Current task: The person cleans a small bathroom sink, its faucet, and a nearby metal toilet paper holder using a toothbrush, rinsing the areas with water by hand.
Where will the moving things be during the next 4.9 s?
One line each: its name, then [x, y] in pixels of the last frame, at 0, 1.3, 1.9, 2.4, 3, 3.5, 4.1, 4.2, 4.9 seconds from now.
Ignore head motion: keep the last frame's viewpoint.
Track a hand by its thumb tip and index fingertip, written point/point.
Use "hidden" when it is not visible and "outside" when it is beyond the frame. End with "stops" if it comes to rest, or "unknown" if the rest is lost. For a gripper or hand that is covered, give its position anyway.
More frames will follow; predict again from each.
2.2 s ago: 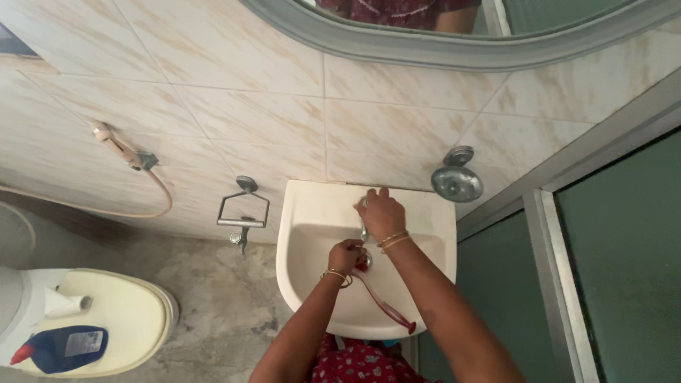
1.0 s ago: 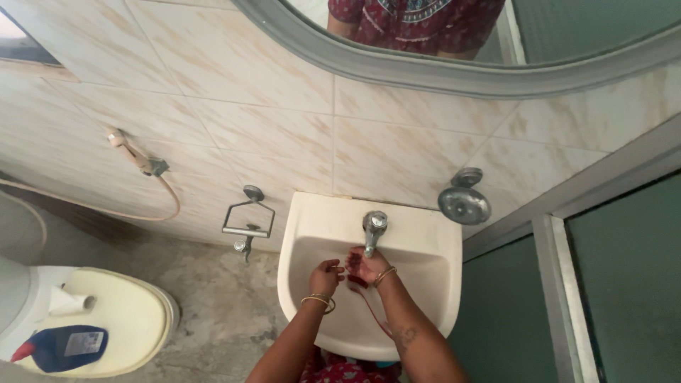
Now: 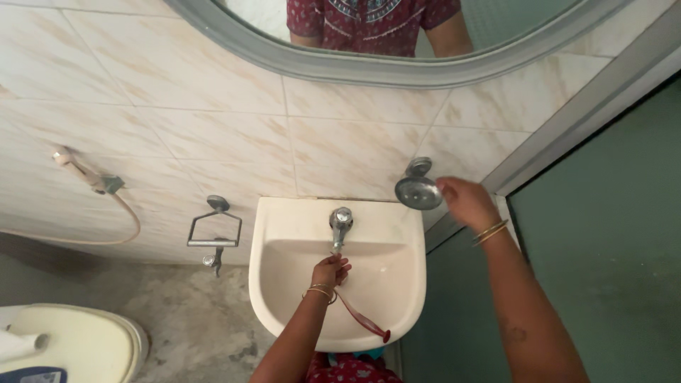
left hand: [341, 259]/[342, 254] [315, 276]/[315, 263] [345, 260]/[344, 254] [339, 261]/[339, 255] [348, 254]/[347, 249] [312, 269]/[310, 262] [304, 280]/[303, 273] [317, 279]/[312, 267] [328, 240]/[321, 236]
right hand: [443, 188]/[438, 184] [325, 250]/[324, 255] [423, 211]/[426, 195] [417, 217]/[425, 207] [395, 226]/[409, 186] [339, 272]/[331, 277] [320, 246]/[326, 256] [328, 259]/[332, 271] [445, 195]/[436, 192]

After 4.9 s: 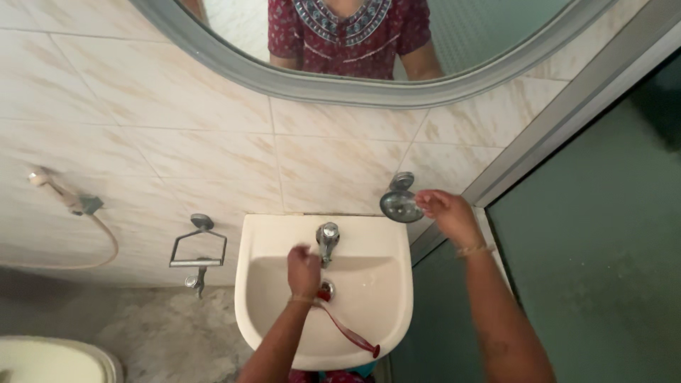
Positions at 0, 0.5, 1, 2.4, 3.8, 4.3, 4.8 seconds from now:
red long-handled scrub brush: [343, 328] [360, 307] [403, 278] [451, 218] [474, 178] [452, 186] [466, 180]
left hand: [315, 253]/[308, 249] [334, 229]/[338, 226] [343, 232]/[325, 224] [339, 228]/[334, 224] [342, 208]/[337, 217] stops
right hand: [426, 204]/[418, 201] [354, 310]/[356, 308] [403, 282]/[395, 286] [451, 223]/[439, 205] [484, 172]/[468, 180] [464, 176]/[448, 189] [467, 166]/[456, 184]

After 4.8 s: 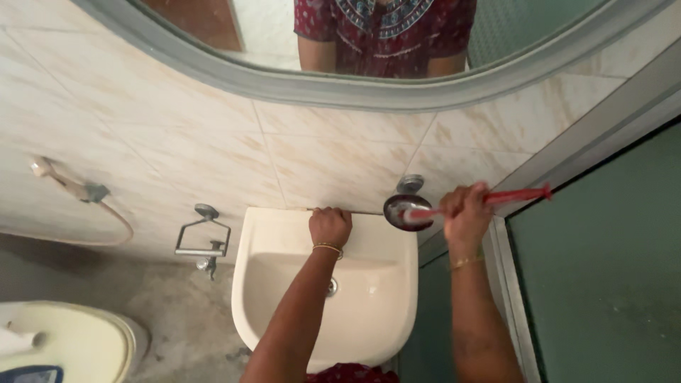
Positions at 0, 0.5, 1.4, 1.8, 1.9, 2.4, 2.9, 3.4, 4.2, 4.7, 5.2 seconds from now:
red long-handled scrub brush: [476, 203] [464, 202] [480, 203] [463, 205] [467, 203] [474, 197] [467, 209] [473, 195] [459, 199] [484, 195] [479, 176]
right hand: [483, 183]/[469, 201] [476, 182]/[461, 200] [493, 182]/[473, 205] [481, 181]/[462, 202] [474, 181]/[462, 203] [477, 177]/[463, 196] [472, 183]/[462, 206] [475, 173]/[461, 194] [470, 178]/[457, 198] [484, 173]/[472, 194] [492, 160]/[473, 177]

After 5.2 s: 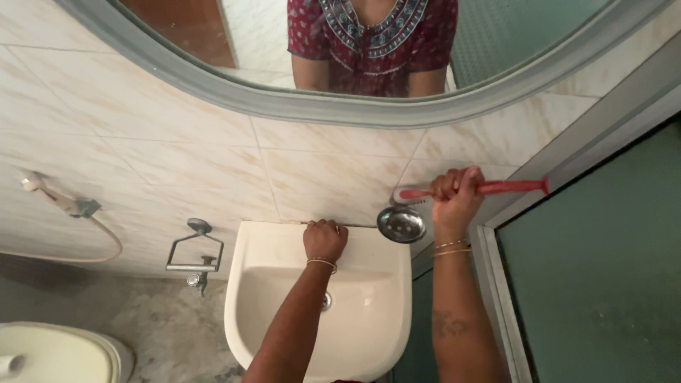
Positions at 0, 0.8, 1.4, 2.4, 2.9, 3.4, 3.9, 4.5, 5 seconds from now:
red long-handled scrub brush: [470, 189] [472, 213] [474, 214] [447, 202] [484, 205] [468, 181] [478, 183] [476, 193] [456, 211]
right hand: [481, 174]/[464, 190] [472, 192]/[460, 208] [488, 196]/[465, 208] [454, 184]/[442, 199] [492, 187]/[472, 199] [485, 164]/[466, 184] [487, 166]/[468, 184] [481, 174]/[466, 189] [447, 196]/[442, 207]

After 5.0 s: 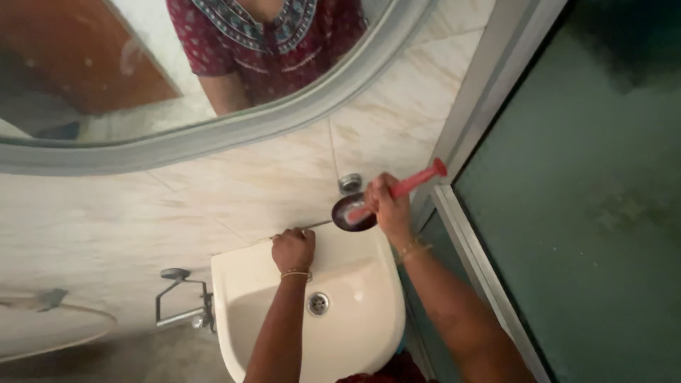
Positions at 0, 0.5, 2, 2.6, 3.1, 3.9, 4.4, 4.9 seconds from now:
red long-handled scrub brush: [395, 191] [406, 177] [395, 181] [397, 189] [392, 175] [403, 180] [391, 185] [391, 178]
right hand: [381, 180]/[382, 191] [390, 163]/[385, 180] [384, 163]/[384, 180] [390, 166]/[390, 187] [380, 158]/[381, 178] [388, 163]/[391, 183] [389, 164]/[386, 182] [371, 166]/[378, 180]

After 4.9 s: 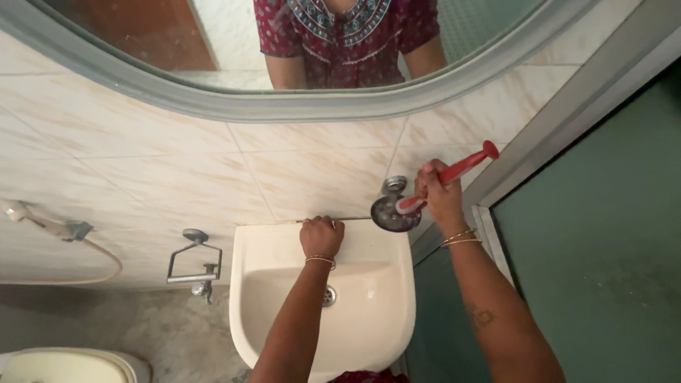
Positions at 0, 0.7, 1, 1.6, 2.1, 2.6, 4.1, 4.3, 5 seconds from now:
red long-handled scrub brush: [443, 179] [448, 189] [441, 194] [447, 188] [437, 203] [435, 208] [444, 194] [435, 178] [446, 194]
right hand: [425, 163]/[428, 178] [437, 171]/[433, 182] [430, 174]/[427, 196] [424, 176]/[427, 194] [417, 186]/[416, 197] [430, 188]/[424, 206] [442, 171]/[437, 193] [417, 164]/[415, 177] [428, 179]/[428, 196]

